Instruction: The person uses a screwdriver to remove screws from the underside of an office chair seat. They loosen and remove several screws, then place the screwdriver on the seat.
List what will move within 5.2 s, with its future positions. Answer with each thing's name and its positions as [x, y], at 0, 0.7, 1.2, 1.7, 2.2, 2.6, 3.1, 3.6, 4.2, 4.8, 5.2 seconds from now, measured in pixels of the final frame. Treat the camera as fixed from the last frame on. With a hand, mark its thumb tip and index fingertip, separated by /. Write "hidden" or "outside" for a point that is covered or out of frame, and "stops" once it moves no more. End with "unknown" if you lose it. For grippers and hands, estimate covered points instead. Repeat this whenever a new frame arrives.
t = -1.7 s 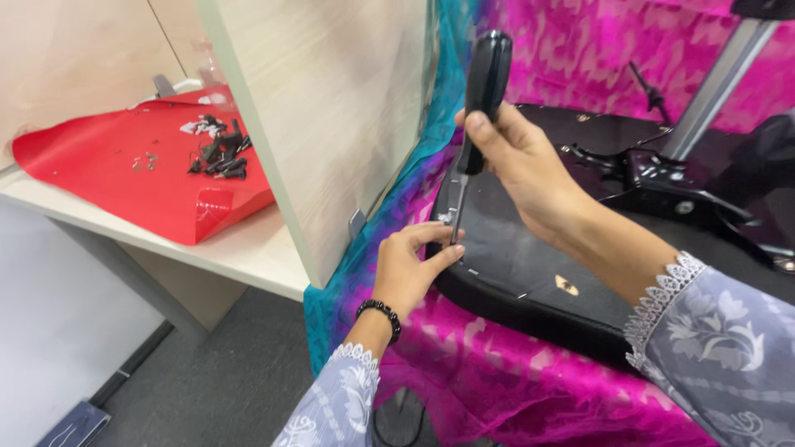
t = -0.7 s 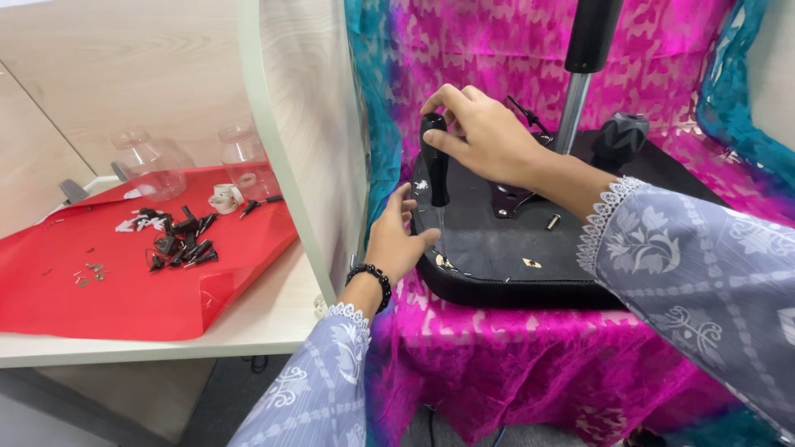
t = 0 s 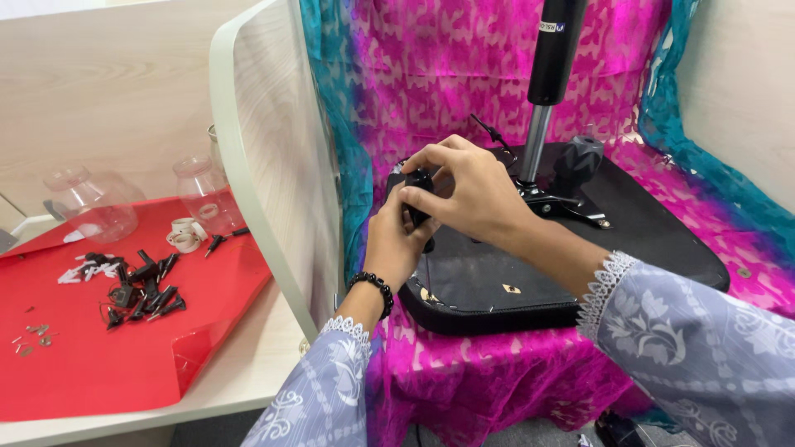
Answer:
black-handled screwdriver: [421, 217] [430, 218] [432, 210] [433, 213] [434, 205] [430, 219] [432, 221] [439, 218] [425, 207] stops
left hand: [439, 219]/[418, 188] [447, 226]/[417, 194] [447, 217]/[424, 182] [450, 228]/[419, 216] [451, 228]/[419, 215] [453, 239]/[420, 223] [452, 231]/[420, 226] [455, 237]/[428, 232] [445, 223]/[417, 226] [442, 237]/[424, 216] [449, 236]/[419, 225]
right hand: [414, 192]/[414, 169] [417, 194]/[423, 172] [425, 181]/[425, 164] [421, 190]/[440, 171] [419, 193]/[430, 172] [428, 198]/[431, 175] [434, 184]/[412, 185] [437, 173]/[413, 166] [432, 173]/[400, 162] [427, 171]/[408, 164] [423, 176]/[406, 169]

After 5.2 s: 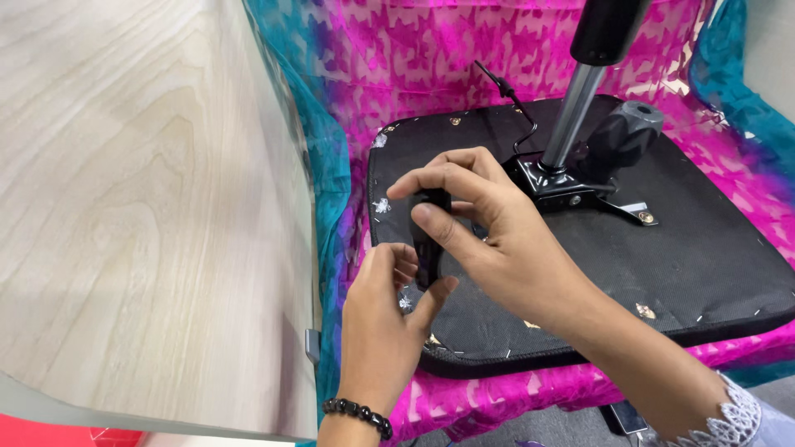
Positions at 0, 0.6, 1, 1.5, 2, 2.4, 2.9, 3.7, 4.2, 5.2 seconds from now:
left hand: [455, 283]/[412, 261] [459, 288]/[407, 272] [448, 300]/[404, 274] [444, 292]/[426, 259] [442, 303]/[420, 257] [441, 305]/[408, 264] [438, 293]/[412, 247] [450, 271]/[408, 212] [463, 262]/[432, 218] [460, 259]/[445, 190]
right hand: [420, 215]/[394, 196] [407, 218]/[403, 198] [402, 223]/[385, 213] [415, 233]/[412, 214] [412, 237]/[431, 210] [382, 262]/[420, 221] [409, 242]/[421, 208] [436, 223]/[399, 218] [436, 227]/[417, 192] [428, 224]/[415, 223]

